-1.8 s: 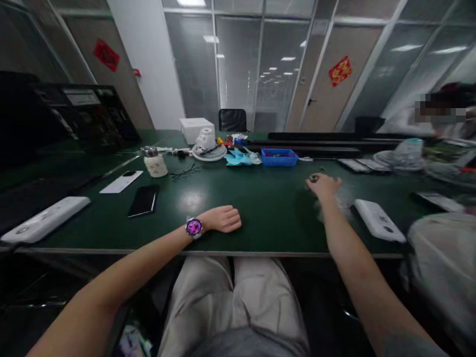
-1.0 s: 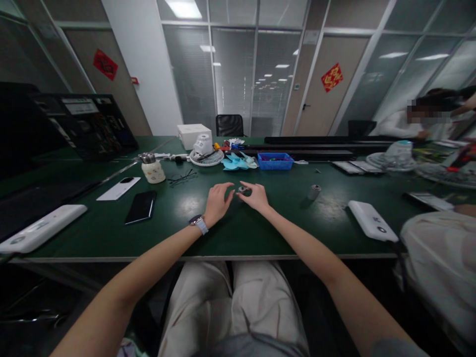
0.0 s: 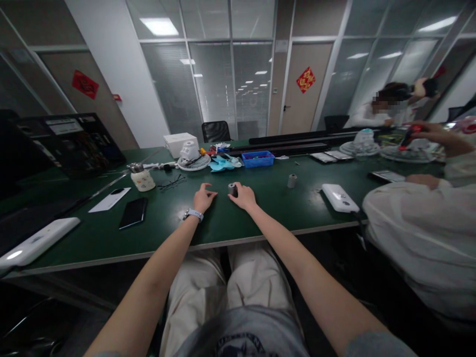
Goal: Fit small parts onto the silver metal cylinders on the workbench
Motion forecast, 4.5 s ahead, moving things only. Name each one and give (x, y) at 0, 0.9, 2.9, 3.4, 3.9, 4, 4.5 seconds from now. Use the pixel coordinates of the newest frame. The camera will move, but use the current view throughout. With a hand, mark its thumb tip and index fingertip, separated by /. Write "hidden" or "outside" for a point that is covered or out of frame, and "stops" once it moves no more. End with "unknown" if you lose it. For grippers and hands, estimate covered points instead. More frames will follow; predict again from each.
silver metal cylinder: (233, 189) (288, 185) stops
silver metal cylinder: (292, 180) (292, 180) (292, 180) (294, 180) (310, 193) (299, 194) (196, 200)
left hand: (216, 193)/(212, 186) (190, 189)/(190, 189) (183, 195)/(183, 194) (184, 197)/(183, 194) (185, 199)/(185, 194) (187, 198)/(186, 193) (197, 192)/(198, 191)
right hand: (229, 195)/(234, 185) (242, 195)/(243, 188) (300, 173)/(300, 169) (292, 185)/(293, 175) (300, 193)/(307, 185) (290, 197)/(298, 189) (194, 205)/(197, 194)

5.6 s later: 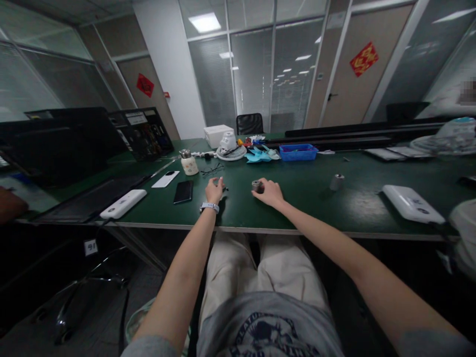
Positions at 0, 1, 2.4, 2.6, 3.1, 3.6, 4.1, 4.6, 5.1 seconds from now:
silver metal cylinder: (337, 181) (337, 181) (337, 181) (337, 181) (337, 181) (337, 181) (337, 181) (339, 182) (286, 181)
silver metal cylinder: (257, 186) (356, 197) (356, 197) (356, 197) (356, 197) (359, 184) (347, 179) stops
small black part: (228, 189) (228, 189) (360, 185) (361, 186) (362, 185) hidden hidden hidden hidden
right hand: (253, 192)/(258, 184) (230, 191)/(235, 186) (362, 185)/(363, 184) (364, 187)/(365, 185) (364, 187)/(365, 184) (349, 186)/(354, 178) (346, 181)/(349, 172) (330, 183)/(341, 180) (282, 185)/(287, 180)

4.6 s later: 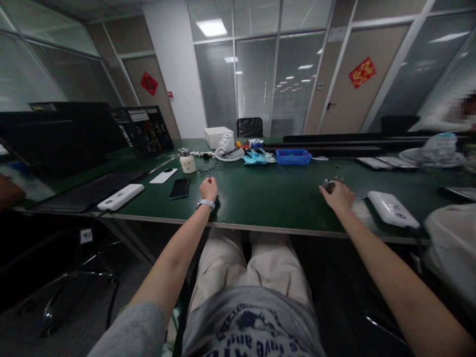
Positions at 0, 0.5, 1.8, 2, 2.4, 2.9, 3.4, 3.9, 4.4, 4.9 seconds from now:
silver metal cylinder: (329, 186) (279, 183) (274, 185) (311, 187) (318, 188) (327, 189) stops
silver metal cylinder: (338, 181) (338, 181) (338, 181) (338, 181) (338, 181) (338, 181) (338, 181) (338, 181) (338, 181) (322, 178)
small black part: hidden hidden (224, 189) (224, 189) (224, 189) (222, 190) (322, 171) (330, 180) (329, 180) hidden
left hand: (212, 178)/(216, 183) (249, 176)/(247, 174) (208, 172)/(204, 169) (204, 171)/(198, 171) (201, 177)/(208, 179) (201, 180)/(208, 182) stops
right hand: (321, 187)/(332, 184) (275, 187)/(280, 182) (269, 191)/(273, 186) (303, 191)/(310, 187) (305, 186)/(317, 175) (220, 190)/(223, 187) (321, 174)/(317, 171) (333, 182)/(328, 179) (331, 183)/(329, 180) unknown

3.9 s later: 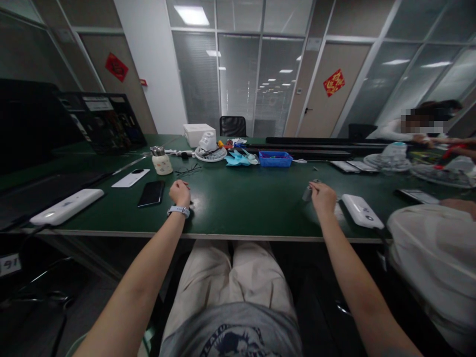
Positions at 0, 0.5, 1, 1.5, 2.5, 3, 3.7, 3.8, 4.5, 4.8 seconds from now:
silver metal cylinder: (315, 183) (315, 183) (301, 180) (289, 178) (208, 189) (217, 187) (261, 184) (267, 183) (308, 180) (308, 180)
small black part: (310, 183) (310, 184) hidden hidden hidden (201, 191) (201, 191) (201, 191) (206, 187) (304, 165)
left hand: (180, 183)/(187, 185) (180, 183)/(188, 186) (182, 182)/(190, 186) (184, 183)/(192, 187) (208, 180)/(207, 183) (203, 189)/(200, 190) (187, 176)/(192, 180) (183, 175)/(189, 180) (178, 175)/(181, 179) (180, 175)/(182, 179)

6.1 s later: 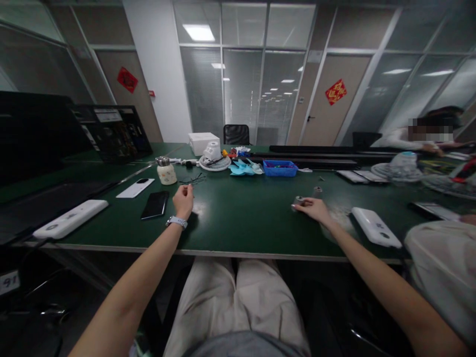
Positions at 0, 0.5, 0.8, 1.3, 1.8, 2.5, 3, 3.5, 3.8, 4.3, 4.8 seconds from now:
silver metal cylinder: (299, 202) (233, 199) (233, 200) (230, 197) (255, 198) (318, 200) stops
silver metal cylinder: (317, 192) (317, 192) (317, 192) (317, 192) (317, 192) (317, 192) (317, 192) (317, 192) (317, 192) (309, 190) (302, 187)
small black part: hidden hidden hidden hidden (211, 201) (211, 201) (210, 202) (311, 182) (320, 191) hidden hidden
left hand: (192, 185)/(194, 188) (233, 194)/(236, 193) (232, 193)/(236, 190) (217, 195)/(218, 188) (190, 189)/(193, 188) stops
right hand: (292, 205)/(295, 202) (225, 205)/(230, 201) (225, 205)/(230, 201) (225, 205)/(229, 199) (249, 203)/(252, 198) (308, 189)/(325, 181) (208, 202)/(211, 200) (312, 183)/(312, 182) (321, 193)/(323, 193) (313, 186)/(326, 182) (297, 185)/(302, 183)

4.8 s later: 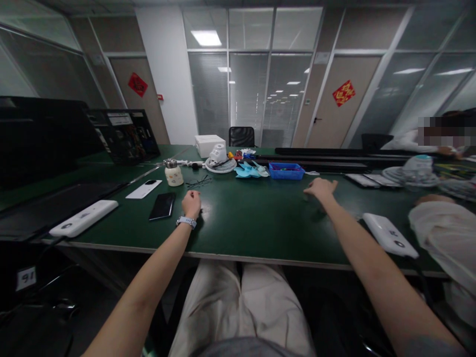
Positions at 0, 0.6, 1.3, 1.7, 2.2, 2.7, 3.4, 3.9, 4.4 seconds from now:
silver metal cylinder: (309, 191) (224, 196) (234, 199) (235, 198) (250, 200) (321, 213) (329, 214) stops
small black part: hidden hidden hidden hidden (214, 202) (214, 202) (214, 202) (213, 204) (333, 198)
left hand: (195, 193)/(200, 194) (219, 194)/(220, 193) (215, 197)/(215, 198) (213, 196)/(210, 192) (203, 190)/(204, 194) (205, 191)/(206, 196) (200, 190)/(202, 193) stops
right hand: (304, 189)/(309, 187) (219, 201)/(221, 191) (229, 204)/(232, 197) (227, 202)/(235, 195) (248, 196)/(247, 196) (311, 214)/(317, 207) (235, 210)/(235, 203) (213, 204)/(214, 204) (335, 199)/(336, 198)

